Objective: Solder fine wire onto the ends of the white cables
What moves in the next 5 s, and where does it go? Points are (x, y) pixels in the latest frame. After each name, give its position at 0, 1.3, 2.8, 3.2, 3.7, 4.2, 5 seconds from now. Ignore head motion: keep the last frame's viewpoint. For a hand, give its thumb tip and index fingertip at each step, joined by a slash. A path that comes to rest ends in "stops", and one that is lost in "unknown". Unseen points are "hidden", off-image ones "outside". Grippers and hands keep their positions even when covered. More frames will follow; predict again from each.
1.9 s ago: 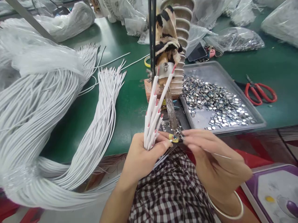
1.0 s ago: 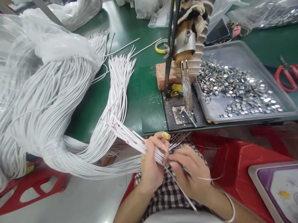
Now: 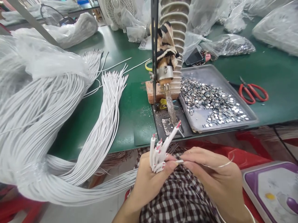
bunch of white cables: (157, 156) (156, 154) (156, 127) (157, 122) (151, 116) (150, 119) (166, 156)
thin solder wire: (218, 166) (206, 145) (217, 150) (214, 150) (214, 147) (214, 148) (225, 183)
left hand: (175, 160)/(177, 166) (174, 158)/(178, 163) (166, 138)/(168, 146) (166, 135)/(169, 142) (167, 133)/(169, 140) (167, 139)/(169, 144) (181, 157)/(183, 168)
right hand: (183, 158)/(180, 160) (186, 142)/(185, 154) (193, 139)/(186, 138) (190, 138)/(182, 134) (187, 136)/(180, 132) (189, 140)/(183, 136) (186, 161)/(184, 156)

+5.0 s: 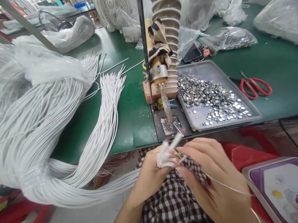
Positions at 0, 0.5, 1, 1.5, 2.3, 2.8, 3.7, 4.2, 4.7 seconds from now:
bunch of white cables: (165, 156) (160, 157) (158, 161) (147, 146) (161, 141) (158, 133) (160, 130) (147, 120) (160, 137)
thin solder wire: (223, 185) (227, 167) (206, 143) (207, 143) (209, 143) (213, 152) (215, 153) (212, 145) (212, 140)
small metal connector: hidden hidden hidden (196, 110) (178, 141) (176, 133) (178, 131) (174, 128) (179, 136)
left hand: (180, 158)/(183, 168) (176, 159)/(176, 170) (177, 159)/(178, 166) (168, 148)/(170, 152) (170, 145)/(171, 153) (165, 139)/(167, 146) (165, 137)/(168, 146) (163, 133)/(162, 142) (170, 144)/(172, 150)
right hand: (184, 162)/(181, 157) (182, 158)/(177, 163) (181, 156)/(182, 169) (197, 111)/(194, 116) (184, 136)/(176, 138) (186, 137)/(180, 136) (186, 137)/(181, 134) (182, 133)/(177, 131) (188, 134)/(182, 132)

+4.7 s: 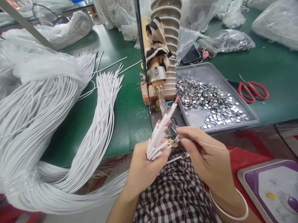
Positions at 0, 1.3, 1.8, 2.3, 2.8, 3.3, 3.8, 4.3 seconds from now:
bunch of white cables: (157, 141) (139, 164) (136, 154) (140, 156) (148, 159) (143, 160) (145, 160) (149, 162)
thin solder wire: (210, 146) hidden (200, 161) (220, 166) (198, 159) (196, 161) (200, 161) (202, 164)
red-handled scissors: (250, 89) (250, 89) (264, 88) (201, 177) (183, 178) (183, 180) (183, 177) (181, 173)
left hand: (167, 148)/(168, 154) (164, 160)/(165, 167) (158, 156)/(163, 165) (162, 157)/(164, 164) (165, 161)/(166, 167) (164, 162)/(166, 167) (163, 160)/(165, 163) (161, 160)/(166, 171)
right hand: (186, 139)/(179, 136) (240, 114)/(219, 115) (253, 81)/(261, 77) (182, 174)/(194, 171) (163, 195)/(183, 174) (161, 197)/(183, 177) (162, 177)/(176, 174) (163, 176)/(181, 173)

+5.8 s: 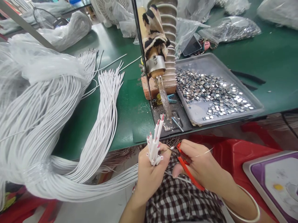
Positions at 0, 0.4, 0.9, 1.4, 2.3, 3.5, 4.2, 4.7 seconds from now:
bunch of white cables: (154, 149) (149, 154) (160, 160) (149, 161) (149, 149) (147, 141) (159, 139) (160, 139)
thin solder wire: (205, 152) (202, 156) (216, 163) (234, 179) hidden hidden (204, 132) (204, 132)
red-handled scissors: (185, 162) (189, 169) (196, 177) (216, 172) (262, 70) stops
small metal connector: hidden hidden hidden hidden hidden (204, 108) (176, 136) (176, 137)
left hand: (165, 149)/(168, 157) (171, 156)/(175, 166) (178, 161)/(178, 177) (169, 161)/(171, 168) (167, 150)/(172, 157) (167, 144)/(170, 144) (169, 143)/(173, 149) (169, 143)/(171, 150)
right hand: (168, 163)/(184, 163) (182, 181)/(187, 175) (184, 177)/(192, 181) (193, 168)/(197, 171) (283, 68)/(248, 89) (210, 106)/(208, 109) (182, 133)/(177, 139) (182, 133)/(177, 138)

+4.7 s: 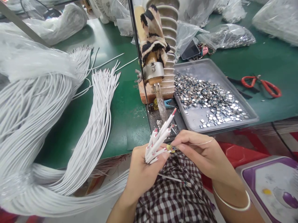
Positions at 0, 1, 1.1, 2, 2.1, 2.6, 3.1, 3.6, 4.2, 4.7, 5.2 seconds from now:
bunch of white cables: (155, 147) (153, 135) (153, 133) (150, 131) (149, 129) (141, 121) (158, 141) (155, 155) (148, 160) (137, 157) (145, 145)
thin solder wire: (201, 144) (211, 156) (213, 157) (214, 160) (211, 158) (210, 154) (207, 146) (208, 174) (207, 170) (205, 160) (203, 152)
small metal connector: (173, 147) (172, 139) (172, 138) (172, 138) (171, 137) (170, 135) (176, 143) hidden hidden hidden hidden
left hand: (165, 152)/(166, 160) (160, 144)/(161, 153) (159, 142)/(161, 151) (159, 141)/(160, 149) (159, 142)/(160, 151) (159, 138)/(161, 144) (166, 149)/(169, 156) (169, 166)/(169, 170) (165, 163)/(163, 175) (163, 161)/(167, 161) (162, 150)/(165, 158)
right hand: (178, 144)/(173, 149) (183, 145)/(180, 148) (183, 144)/(178, 146) (184, 143)/(177, 143) (182, 142)/(177, 143) (176, 140)/(174, 139) (180, 140)/(176, 139) (173, 164)/(172, 157) (175, 165)/(167, 170) (200, 119)/(194, 124) (194, 120)/(191, 124)

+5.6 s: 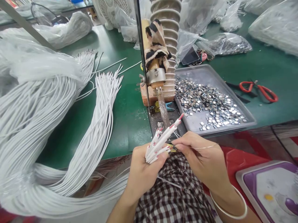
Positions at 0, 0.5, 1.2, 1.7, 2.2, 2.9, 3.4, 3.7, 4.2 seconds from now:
bunch of white cables: (157, 146) (156, 145) (154, 134) (145, 128) (148, 134) (115, 166) (149, 157) (161, 163) (159, 164)
thin solder wire: (201, 147) (210, 151) (210, 157) (208, 151) (215, 156) (191, 175) (205, 196) (207, 178) (203, 148)
small metal connector: (173, 146) (175, 146) (173, 137) (173, 137) (176, 142) hidden hidden hidden hidden
left hand: (165, 151)/(167, 160) (163, 150)/(163, 161) (158, 142)/(160, 150) (160, 139)/(163, 146) (162, 145)/(163, 154) (132, 154)/(142, 163) (168, 171)/(176, 165) (177, 168)/(181, 174) (172, 168)/(172, 177)
right hand: (178, 141)/(173, 148) (192, 145)/(183, 133) (184, 144)/(178, 142) (182, 140)/(176, 140) (189, 143)/(182, 136) (159, 173)/(155, 172) (176, 175)/(170, 176) (180, 168)/(173, 170) (174, 164)/(177, 175)

